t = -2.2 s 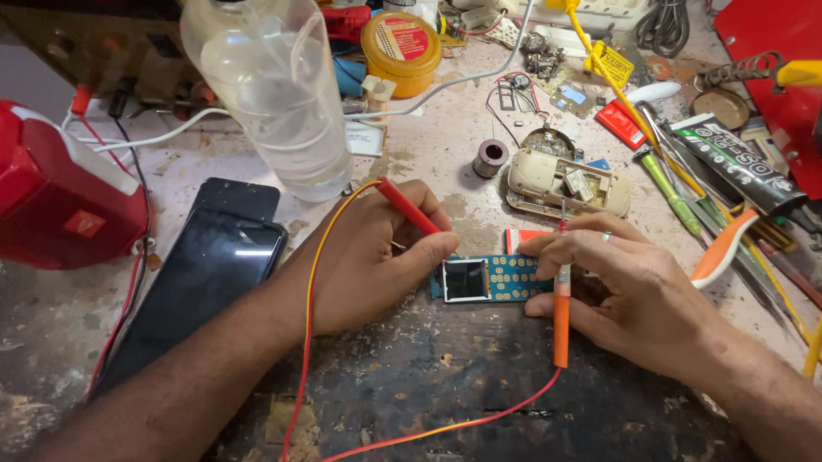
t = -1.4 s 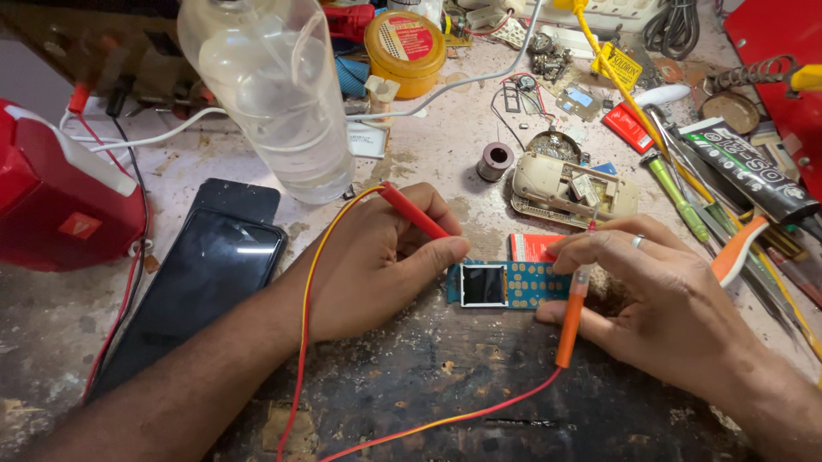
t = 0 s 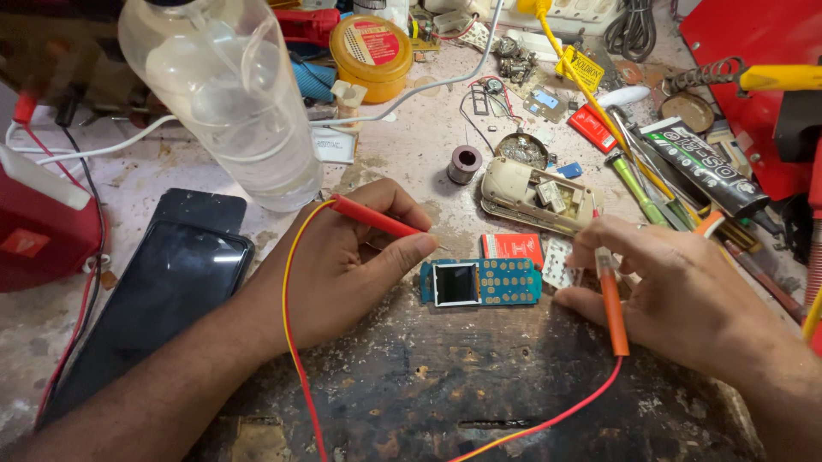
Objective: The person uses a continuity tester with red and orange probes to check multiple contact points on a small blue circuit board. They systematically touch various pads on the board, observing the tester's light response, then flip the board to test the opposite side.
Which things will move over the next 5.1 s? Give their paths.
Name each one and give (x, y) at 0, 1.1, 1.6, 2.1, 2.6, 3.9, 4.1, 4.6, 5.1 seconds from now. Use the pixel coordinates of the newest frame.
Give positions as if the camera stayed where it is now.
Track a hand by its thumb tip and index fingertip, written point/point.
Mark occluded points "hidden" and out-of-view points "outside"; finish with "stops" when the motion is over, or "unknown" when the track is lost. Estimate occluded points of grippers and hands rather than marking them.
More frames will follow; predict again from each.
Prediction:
red test probe: (380, 219) (394, 227) stops
orange test probe with indicator light: (611, 302) (652, 298) (617, 304) (617, 305) (631, 279) (604, 308) (611, 292) (619, 303) (628, 302)
white keypad dome sheet: (561, 264) (573, 200) stops
left hand: (431, 247)/(418, 237) (438, 254)/(430, 243) (441, 264)/(434, 252) (438, 261)/(429, 248) stops
right hand: (567, 300)/(583, 255) (591, 268)/(576, 249) (548, 291)/(549, 273) (549, 289)/(550, 272) (563, 277)/(556, 258) (538, 286)/(538, 266) (548, 280)/(546, 259) (562, 282)/(564, 266) (572, 278)/(578, 265)

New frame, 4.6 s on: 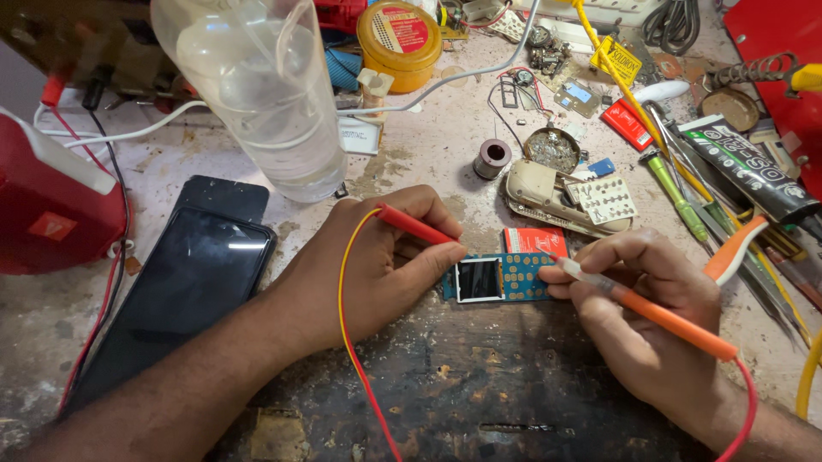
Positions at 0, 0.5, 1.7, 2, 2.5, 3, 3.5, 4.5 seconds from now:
orange test probe with indicator light: (646, 308) (655, 307) (651, 282) (649, 284) (630, 279) stops
right hand: (586, 284)/(588, 268) (597, 280)/(604, 267) (601, 276)/(594, 256) (604, 278)/(602, 258) (591, 273)/(582, 255) stops

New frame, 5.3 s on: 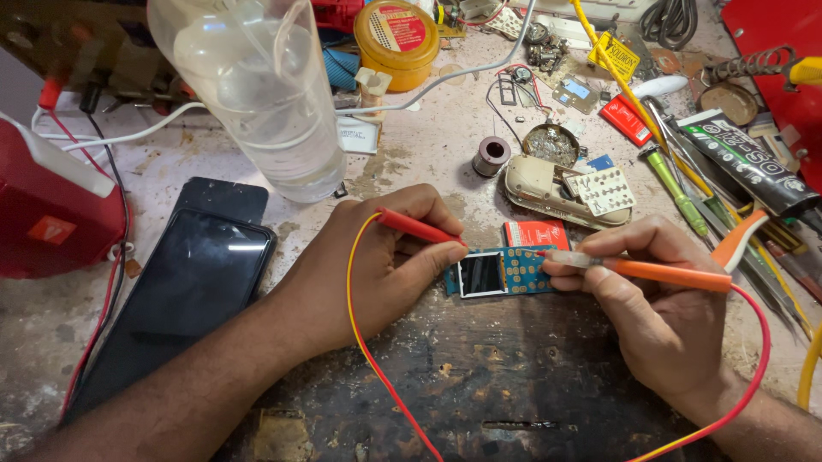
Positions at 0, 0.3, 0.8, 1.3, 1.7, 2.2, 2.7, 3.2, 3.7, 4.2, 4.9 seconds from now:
orange test probe with indicator light: (638, 271) (639, 270) (636, 270) (637, 270) (637, 254) (638, 245) (644, 249) (643, 255) (640, 250) stops
right hand: (598, 263)/(593, 253) (593, 263)/(586, 256) (595, 263)/(589, 256) (596, 264)/(590, 258) (603, 247)/(592, 251) (605, 238)/(597, 245) (609, 242)/(589, 233) (598, 251)/(594, 242) (596, 243)/(600, 242) stops

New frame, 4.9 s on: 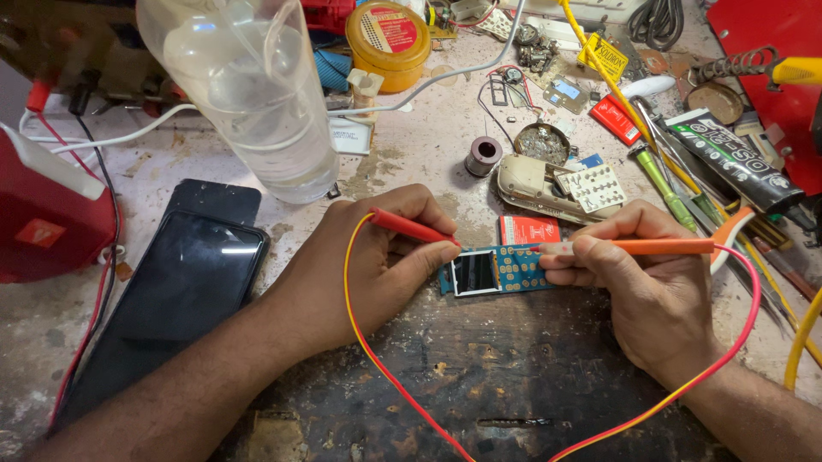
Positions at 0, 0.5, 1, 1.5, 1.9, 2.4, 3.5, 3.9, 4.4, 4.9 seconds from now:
right hand: (589, 238)/(589, 242) (589, 237)/(588, 242) (585, 240)/(583, 241) (585, 239)/(585, 241) (586, 246)/(584, 245) (586, 248)/(581, 247) (575, 255)/(572, 260) (582, 253)/(582, 257) (584, 253)/(585, 254) (589, 249)/(588, 251)

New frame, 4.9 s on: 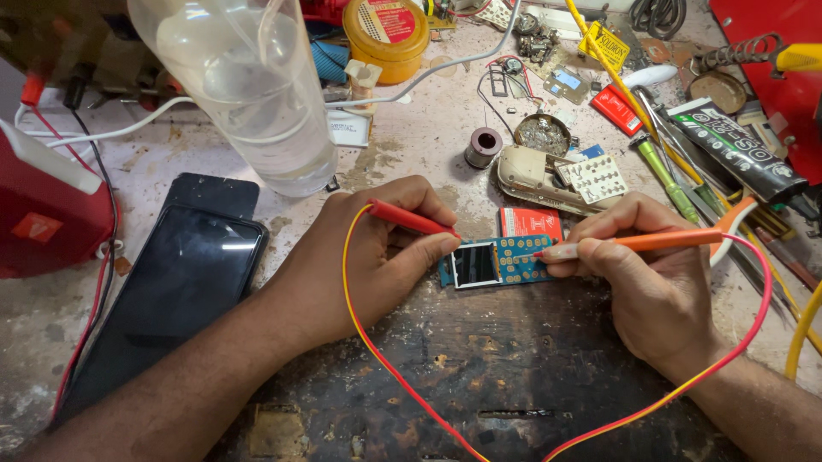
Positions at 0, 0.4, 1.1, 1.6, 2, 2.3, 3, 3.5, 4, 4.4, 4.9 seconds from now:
right hand: (590, 241)/(589, 243) (590, 244)/(588, 244) (586, 252)/(587, 253) (585, 255)/(584, 256) (584, 262)/(585, 262) (584, 260)/(586, 261) (581, 259)/(583, 260) (578, 261)/(582, 264) (584, 258)/(588, 257) (585, 259)/(591, 257) (593, 256)/(594, 255)

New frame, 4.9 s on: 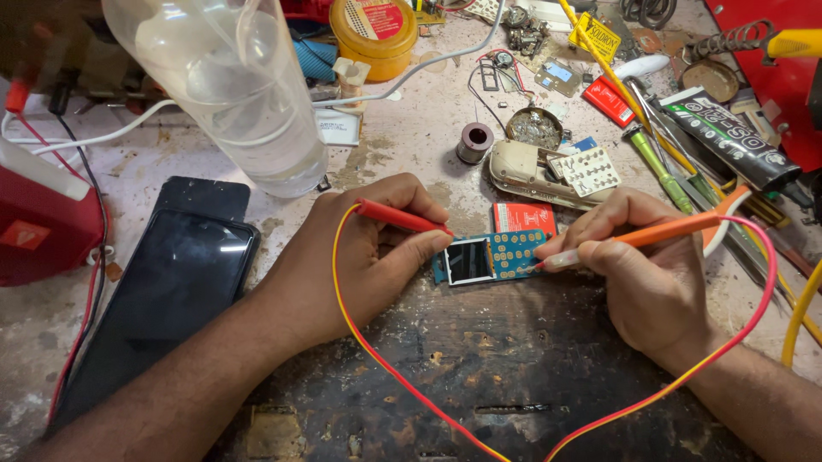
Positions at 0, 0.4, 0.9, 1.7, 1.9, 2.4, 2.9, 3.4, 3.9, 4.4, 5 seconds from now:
orange test probe with indicator light: (632, 240) (633, 236) (633, 238) (634, 228) (634, 228) (634, 228) (632, 225) (630, 226) (639, 224) stops
right hand: (589, 249)/(590, 248) (592, 242)/(589, 243) (590, 246)/(589, 244) (593, 225)/(591, 228) (593, 225)/(589, 228) (592, 227)/(590, 228) (589, 217)/(589, 219) (586, 219)/(584, 223) (596, 218)/(600, 215) (597, 217)/(599, 217) (592, 222)/(592, 222)

